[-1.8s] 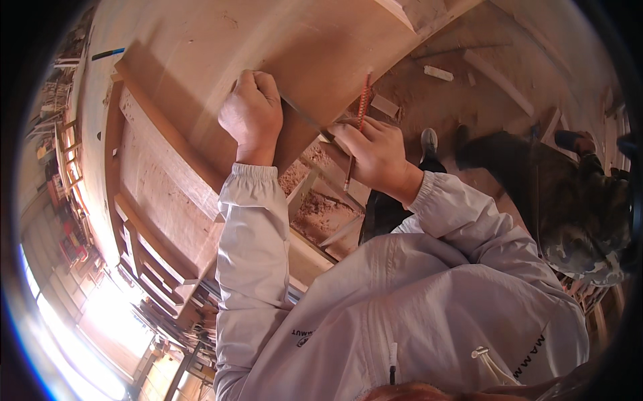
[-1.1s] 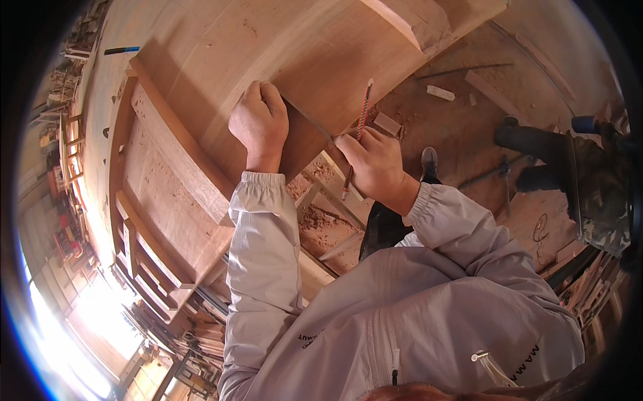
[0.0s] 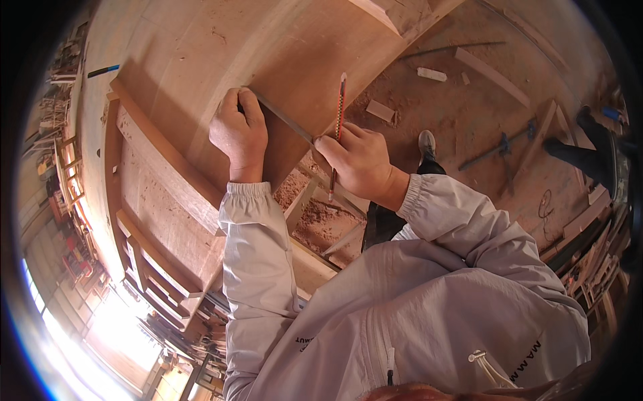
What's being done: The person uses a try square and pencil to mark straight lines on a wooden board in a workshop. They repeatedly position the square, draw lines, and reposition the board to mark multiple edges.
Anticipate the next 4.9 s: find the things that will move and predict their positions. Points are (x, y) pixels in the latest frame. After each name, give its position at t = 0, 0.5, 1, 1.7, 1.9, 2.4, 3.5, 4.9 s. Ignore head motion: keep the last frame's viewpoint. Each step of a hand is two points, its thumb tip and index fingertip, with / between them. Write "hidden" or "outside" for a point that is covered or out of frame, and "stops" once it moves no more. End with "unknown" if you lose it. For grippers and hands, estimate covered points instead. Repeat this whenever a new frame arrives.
metal try square: (282, 116) (287, 121) stops
red patterned pencil: (338, 133) (339, 134) (353, 137) (346, 133) (346, 133) (346, 134) (375, 147) (364, 138)
right hand: (322, 156)/(326, 151) (323, 155)/(326, 150) (326, 156)/(329, 144) (329, 151)/(330, 145) (328, 150)/(329, 144) (324, 150)/(330, 143) (363, 139)/(354, 139) (380, 126)/(368, 128)

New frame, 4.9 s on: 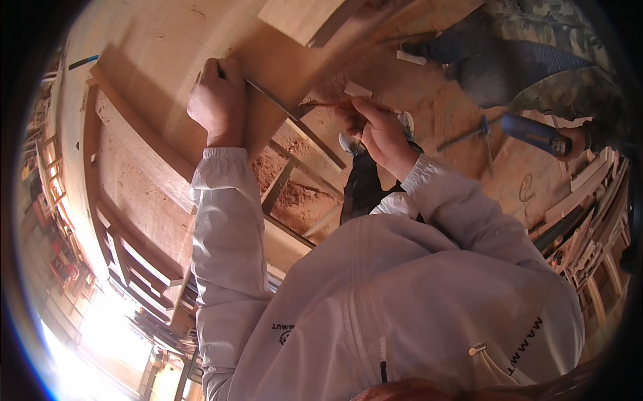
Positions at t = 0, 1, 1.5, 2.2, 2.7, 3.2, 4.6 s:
metal try square: (267, 95) (272, 72) (287, 202) (281, 217) (286, 207) (300, 144) (271, 102)
red patterned pencil: (342, 110) (401, 151) (421, 164) (366, 163) (378, 150) (394, 146) (386, 140)
short wooden block: (311, 15) (311, 15) (311, 15) (311, 15) (311, 15) (311, 15) (246, 92)
left hand: (224, 59)/(224, 73) (243, 49)/(235, 61) (208, 183)/(216, 193) (224, 224)/(239, 235) (303, 220)/(278, 206) (275, 162)/(268, 156) (247, 118)/(227, 123)
right hand: (357, 99)/(346, 101) (409, 141)/(391, 144) (425, 150)/(398, 154) (357, 200)/(342, 182) (369, 179)/(363, 173) (380, 167)/(374, 159) (364, 131)/(361, 120)

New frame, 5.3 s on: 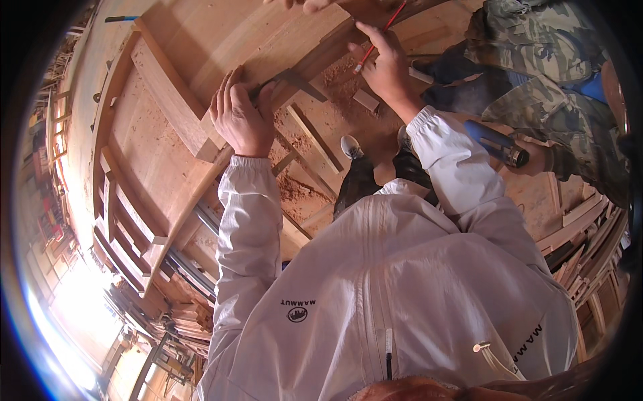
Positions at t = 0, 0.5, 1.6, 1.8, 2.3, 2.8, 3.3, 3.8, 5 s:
metal try square: (289, 76) (288, 78) (285, 85) (287, 85) (289, 82) (289, 65) (278, 59) (277, 57) (284, 56)
red patterned pencil: (380, 38) (339, 101) (331, 97) (332, 98) (334, 95) (339, 85) (334, 87) (335, 88) (344, 90)
left hand: (271, 82)/(250, 86) (272, 85)/(252, 90) (281, 85)/(253, 93) (283, 86)/(252, 95) (283, 82)/(253, 92) (287, 76)/(247, 72) (283, 73)/(240, 70) (282, 72)/(246, 86) (283, 73)/(248, 81)
right hand: (350, 45)/(358, 24) (319, 95)/(328, 84) (305, 96)/(308, 90) (306, 96)/(307, 87) (304, 93)/(309, 90) (314, 92)/(317, 84) (308, 84)/(309, 83) (307, 84)/(309, 82) (319, 81)/(322, 81)

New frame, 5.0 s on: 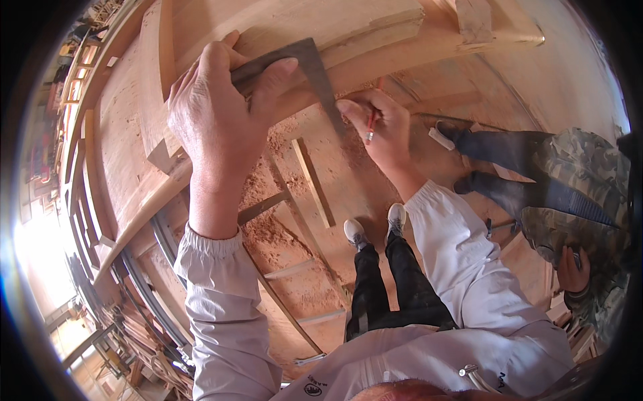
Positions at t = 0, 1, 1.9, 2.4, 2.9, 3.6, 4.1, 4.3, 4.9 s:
metal try square: (304, 48) (303, 45) (296, 44) (293, 45) (300, 46) (298, 47) (290, 46) (286, 45) (283, 47)
red patterned pencil: (372, 124) (411, 130) (384, 142) (389, 141) (387, 140) (391, 138) (389, 142) (383, 143) (382, 147)
left hand: (294, 65)/(241, 66) (285, 64)/(237, 76) (281, 59)/(233, 77) (279, 62)/(235, 80) (282, 65)/(243, 84) (283, 64)/(241, 83) (281, 58)/(235, 82) (277, 63)/(235, 82) (274, 58)/(235, 82)
right hand: (341, 103)/(345, 105) (418, 142)/(404, 104) (373, 135)/(370, 117) (375, 133)/(373, 115) (369, 131)/(369, 112) (377, 131)/(372, 113) (371, 138)/(369, 117) (370, 142)/(366, 120) (366, 144)/(365, 124)

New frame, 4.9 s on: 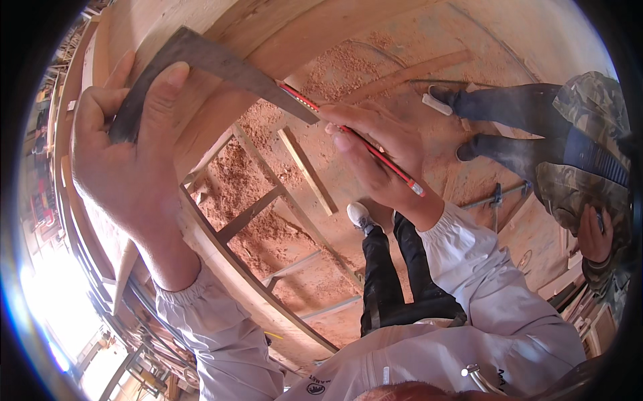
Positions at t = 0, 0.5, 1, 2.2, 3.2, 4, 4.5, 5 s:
metal try square: (187, 43) (163, 141) (365, 328) (469, 90) (498, 270) (574, 117) (540, 19) outside
red patterned pencil: (355, 134) (405, 240) (468, 273) (521, 240) (451, 298) (561, 157) (583, 70) outside
short wooden block: (211, 14) (211, 14) (211, 14) (211, 14) (211, 14) (211, 14) (186, 155) (169, 35)
left hand: (176, 62)/(144, 106) (186, 132)/(143, 162) (347, 332)/(316, 342) (327, 277)/(320, 269) (538, 103)/(524, 102) unknown
right hand: (333, 135)/(326, 108) (392, 239)/(379, 234) (436, 291)/(439, 270) (498, 239)/(499, 248) (481, 289)/(472, 295) (572, 152)/(573, 163) (565, 54)/(572, 65) outside

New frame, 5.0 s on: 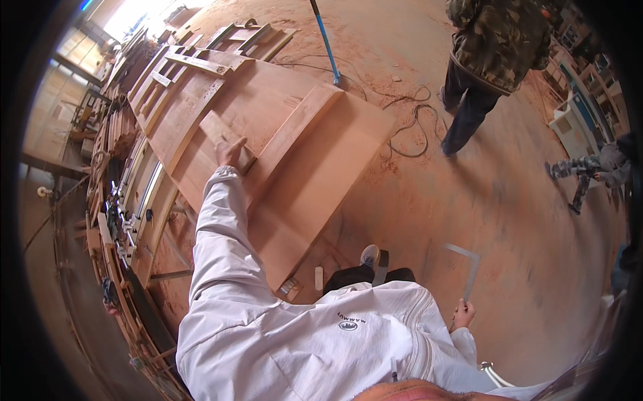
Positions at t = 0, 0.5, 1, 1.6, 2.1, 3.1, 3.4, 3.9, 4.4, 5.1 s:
metal try square: (474, 258) (489, 176) (461, 87) (373, 45) (330, 49) (292, 99) (296, 94) (293, 85) (289, 79) (289, 78)
red patterned pencil: (452, 319) (497, 230) (491, 136) (419, 54) (377, 36) (316, 85) (304, 86) (287, 59) (280, 72) (282, 71)
short wooden block: (227, 140) (238, 126) (229, 137) (267, 94) (270, 98) (256, 94) stops
left hand: (240, 141)/(224, 137) (247, 151)/(227, 143) (240, 147)/(210, 158) (279, 98)/(262, 118) (286, 109)/(263, 125) (298, 91)/(293, 93) (301, 88)/(298, 89) stops
right hand: (461, 298)/(459, 306) (497, 216)/(500, 224) (480, 119)/(483, 126) (410, 55)/(415, 58) (367, 41)/(373, 43) (313, 91)/(318, 94) (306, 91)/(304, 93) (293, 67)/(287, 64) (289, 79)/(281, 75) (288, 75)/(281, 73)

